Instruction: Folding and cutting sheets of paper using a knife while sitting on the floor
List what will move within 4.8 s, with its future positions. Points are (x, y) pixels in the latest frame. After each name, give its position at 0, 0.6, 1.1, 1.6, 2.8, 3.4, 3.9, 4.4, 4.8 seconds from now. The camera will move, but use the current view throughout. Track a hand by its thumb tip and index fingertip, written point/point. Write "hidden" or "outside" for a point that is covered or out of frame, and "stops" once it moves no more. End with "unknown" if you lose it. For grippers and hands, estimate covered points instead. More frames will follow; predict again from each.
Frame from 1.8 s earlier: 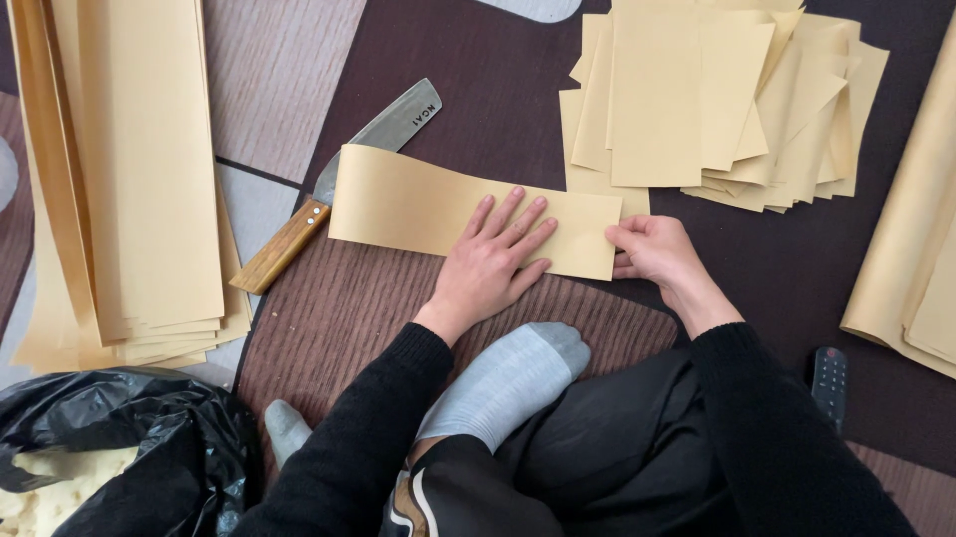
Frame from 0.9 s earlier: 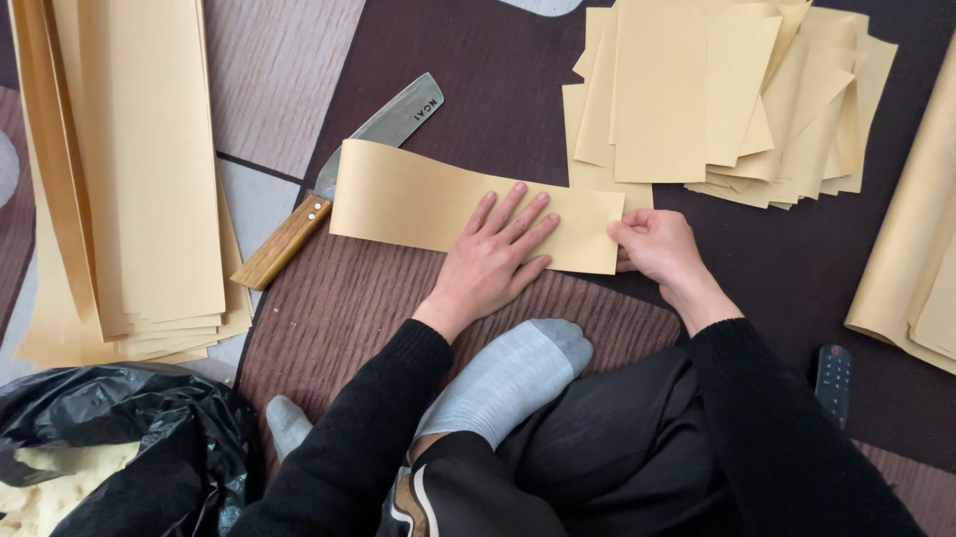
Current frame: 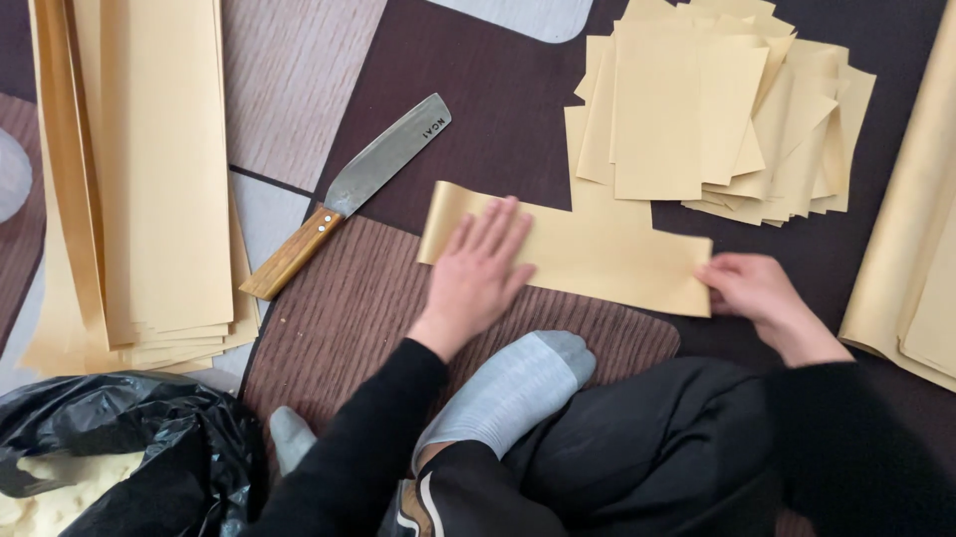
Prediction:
tan paper strip: (562, 251) (583, 257) (585, 260) (582, 265) (592, 253) (593, 241) (610, 242) (614, 250) (613, 268)
left hand: (531, 267)/(523, 212) (467, 256)/(462, 200) (455, 260)/(459, 208) (459, 263)/(462, 212) (466, 319)/(477, 268) (460, 307)/(469, 260) (455, 243)/(464, 225) (458, 310)/(463, 294) (437, 330)/(452, 287)
right hand: (702, 271)/(697, 278) (717, 284)/(710, 291) (720, 284)/(714, 293) (680, 247)/(687, 242) (493, 229)/(503, 211) (477, 224)/(467, 193) (487, 210)/(480, 179) (488, 219)/(484, 179) (523, 251)/(539, 190)

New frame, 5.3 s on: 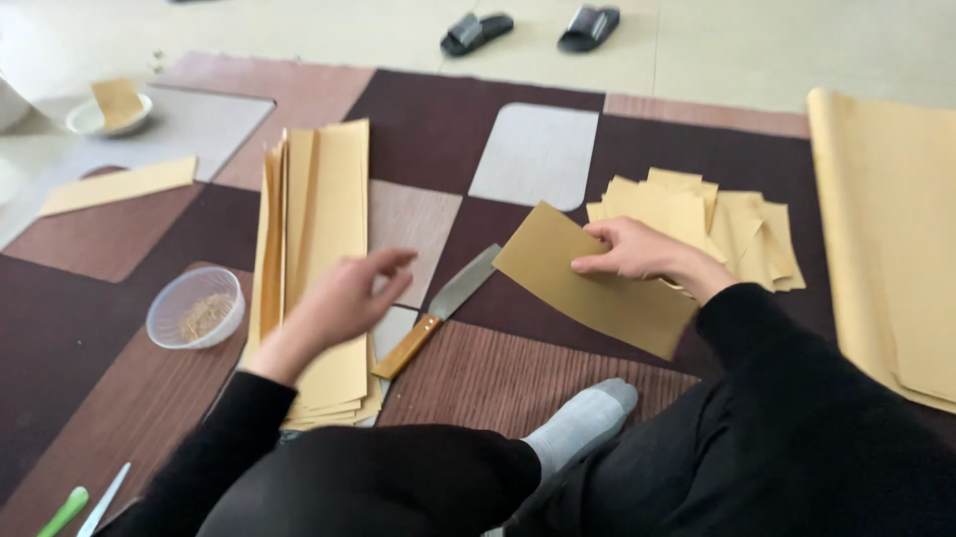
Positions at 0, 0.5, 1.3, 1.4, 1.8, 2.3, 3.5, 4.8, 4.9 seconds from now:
knife with wooden handle: (444, 306) (444, 306) (444, 306) (444, 306) (455, 320) (429, 242) (432, 245) (453, 247) (465, 245)
tan paper strip: (602, 286) (551, 222) (558, 249) (568, 257) (615, 258) (620, 242) (622, 238) (589, 250) (576, 256)
left hand: (407, 282)/(412, 258) (471, 192)/(469, 148) (434, 249)/(429, 251) (435, 294)/(424, 287) (438, 349)/(432, 306) (428, 273)/(404, 269) (418, 280)/(406, 258) (441, 280)/(427, 257) (453, 278)/(439, 256)
right hand: (577, 270)/(581, 259) (549, 211)/(546, 204) (543, 228)/(553, 229) (561, 243)/(571, 244) (615, 240)/(618, 256) (629, 223)/(617, 233) (632, 213)/(625, 218) (595, 230)/(596, 234) (581, 237)/(584, 240)

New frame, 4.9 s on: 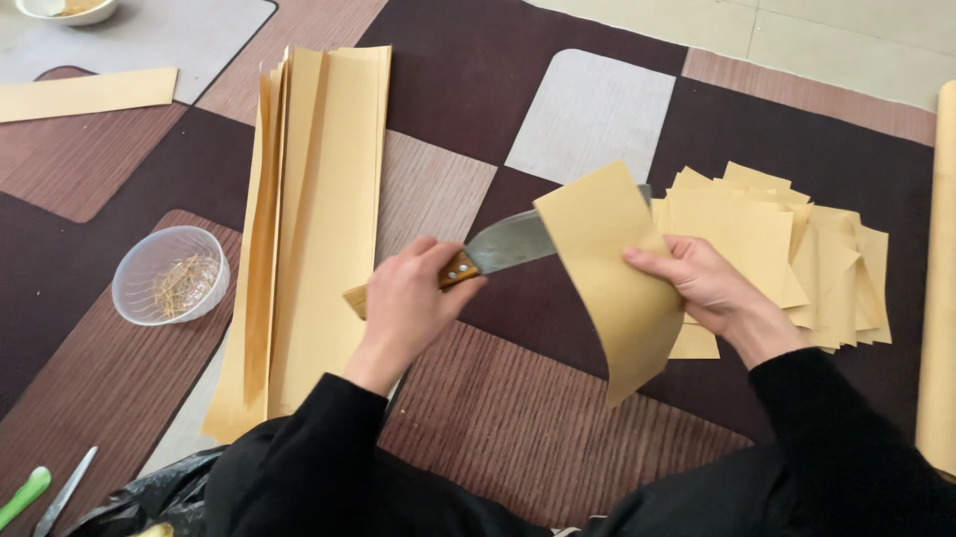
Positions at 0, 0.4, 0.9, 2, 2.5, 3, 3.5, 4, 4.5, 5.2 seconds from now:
knife with wooden handle: (496, 248) (508, 248) (467, 242) (507, 248) (476, 236) (480, 238) (510, 251) (483, 240) (478, 236) (491, 241)
tan paper strip: (618, 279) (603, 282) (638, 274) (601, 283) (635, 272) (623, 274) (596, 285) (627, 276) (613, 273) (606, 289)
left hand: (474, 285)/(460, 254) (484, 284)/(471, 251) (444, 280)/(430, 249) (483, 284)/(473, 249) (453, 274)/(442, 241) (454, 273)/(442, 239) (487, 283)/(476, 247) (458, 277)/(447, 242) (453, 270)/(442, 236) (460, 278)/(452, 242)
right hand: (631, 259)/(630, 262) (615, 271)/(614, 273) (648, 254)/(651, 257) (616, 274)/(615, 273) (647, 256)/(647, 258) (639, 262)/(637, 263) (613, 277)/(613, 279) (641, 265)/(639, 268) (633, 266)/(632, 272) (621, 284)/(623, 285)

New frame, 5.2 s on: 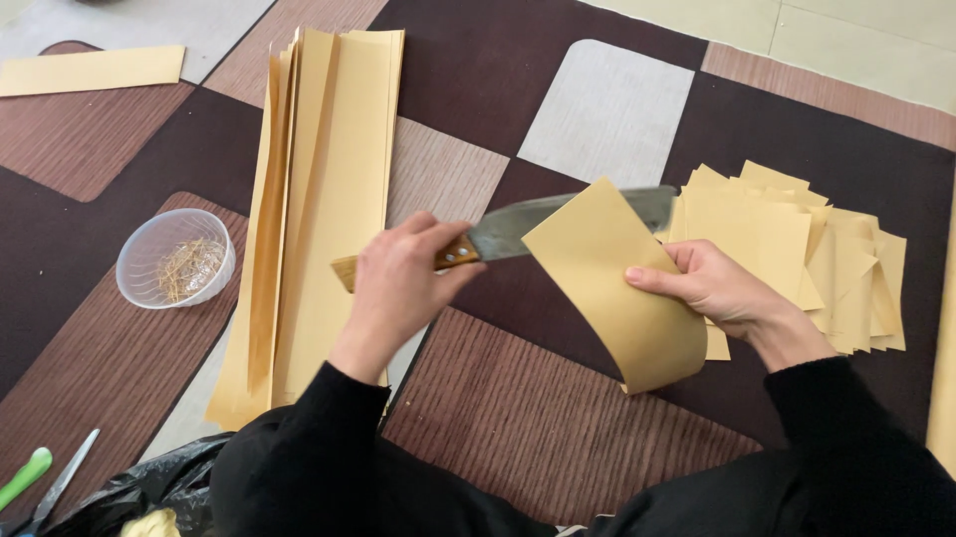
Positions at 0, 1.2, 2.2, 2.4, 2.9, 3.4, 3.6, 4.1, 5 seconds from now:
knife with wooden handle: (503, 234) (444, 202) (421, 274) stops
tan paper strip: (618, 286) (618, 303) (721, 307) (709, 308) (553, 301) (502, 288) (525, 298) (551, 312) (560, 310)
tan paper strip: hidden hidden (701, 333) (720, 353) stops
left hand: (472, 270)/(464, 233) (438, 248)/(415, 217) (458, 309)/(445, 269) (491, 311)/(483, 277) (492, 265)/(496, 266) (436, 276)/(426, 257) (510, 278)/(511, 244) (572, 346)/(568, 307) (522, 316)/(522, 283)
right hand: (634, 281)/(636, 282) (627, 302)/(627, 303) (719, 275)/(726, 282) (693, 265)/(690, 266) (600, 322)/(602, 324) (614, 312)/(614, 311) (604, 312)/(608, 312) (612, 304)/(605, 316) (604, 313)/(606, 321)

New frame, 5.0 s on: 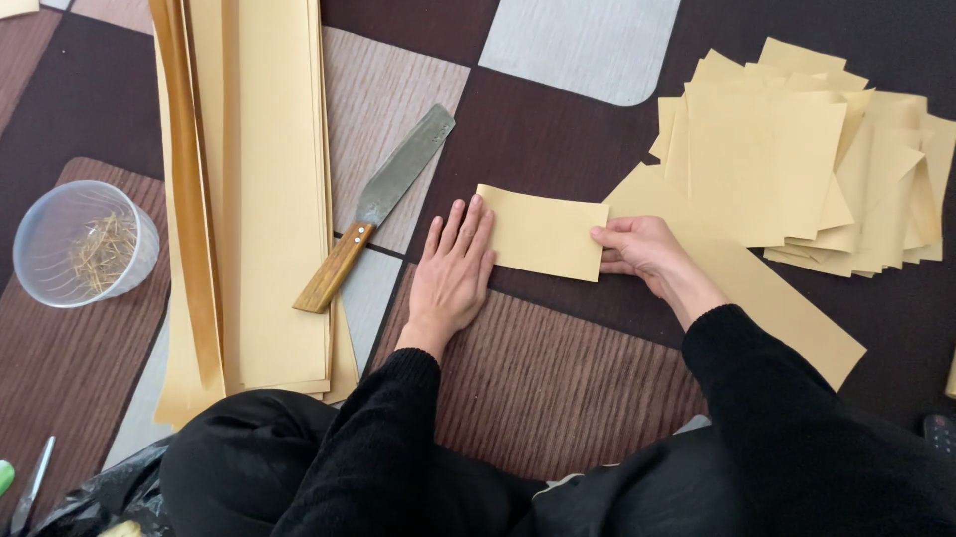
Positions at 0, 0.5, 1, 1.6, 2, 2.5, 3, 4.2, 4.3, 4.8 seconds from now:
tan paper strip: (539, 234) (540, 235) (540, 236) (540, 237) (551, 237) (550, 241) (561, 243) (559, 236) (558, 236) (567, 229)
left hand: (493, 253)/(490, 210) (493, 253)/(493, 213) (492, 255)/(493, 214) (492, 254)/(494, 214) (504, 256)/(502, 219) (514, 264)/(508, 221) (506, 264)/(504, 220) (505, 302)/(499, 262) (507, 303)/(499, 260) (518, 309)/(507, 257)
right hand: (593, 229)/(595, 235) (595, 232)/(598, 237) (596, 232)/(598, 239) (597, 232)/(598, 239) (609, 230)/(617, 235) (560, 224)/(556, 211) (511, 241)/(503, 215) (512, 241)/(498, 210) (511, 238)/(498, 205) (517, 215)/(510, 184)

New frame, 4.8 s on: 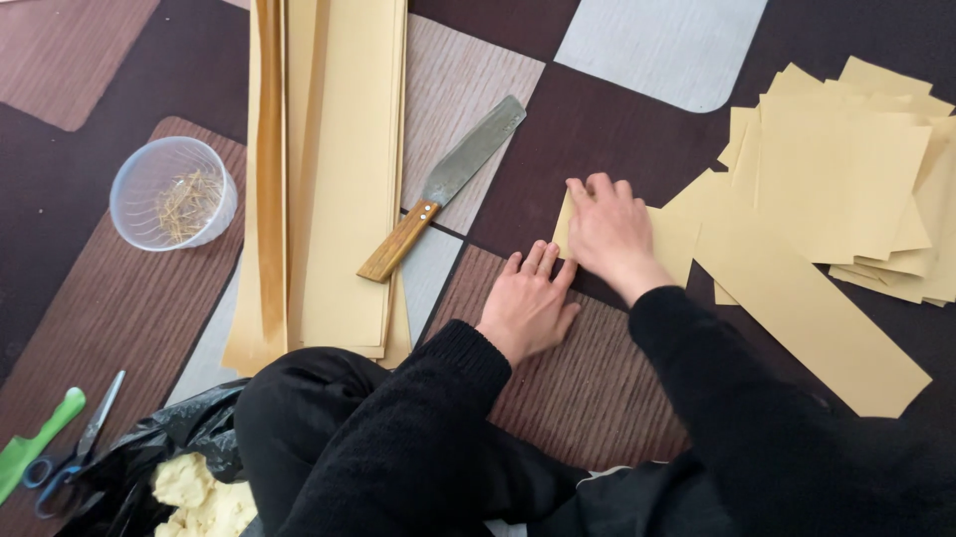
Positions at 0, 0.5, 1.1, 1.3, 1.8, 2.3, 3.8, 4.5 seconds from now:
knife with wooden handle: (442, 186) (442, 186) (442, 186) (442, 186) (442, 186) (452, 183) (542, 181) (541, 181)
tan paper strip: (627, 236) (628, 263) (662, 289) (662, 296) (674, 255) (703, 239) (812, 179) (812, 180)
left hand: (574, 308)/(567, 256) (566, 286)/(558, 250) (597, 249)/(585, 252) (588, 254)/(581, 259) (484, 206)/(469, 190) (431, 227)/(418, 206) (502, 236)/(482, 195) (502, 236)/(483, 195)
right hand: (579, 217)/(574, 186) (618, 254)/(637, 217) (669, 318)/(666, 298) (665, 319)/(667, 310) (675, 284)/(674, 274) (720, 258)/(702, 246) (828, 203)/(808, 194) (828, 203)/(807, 194)

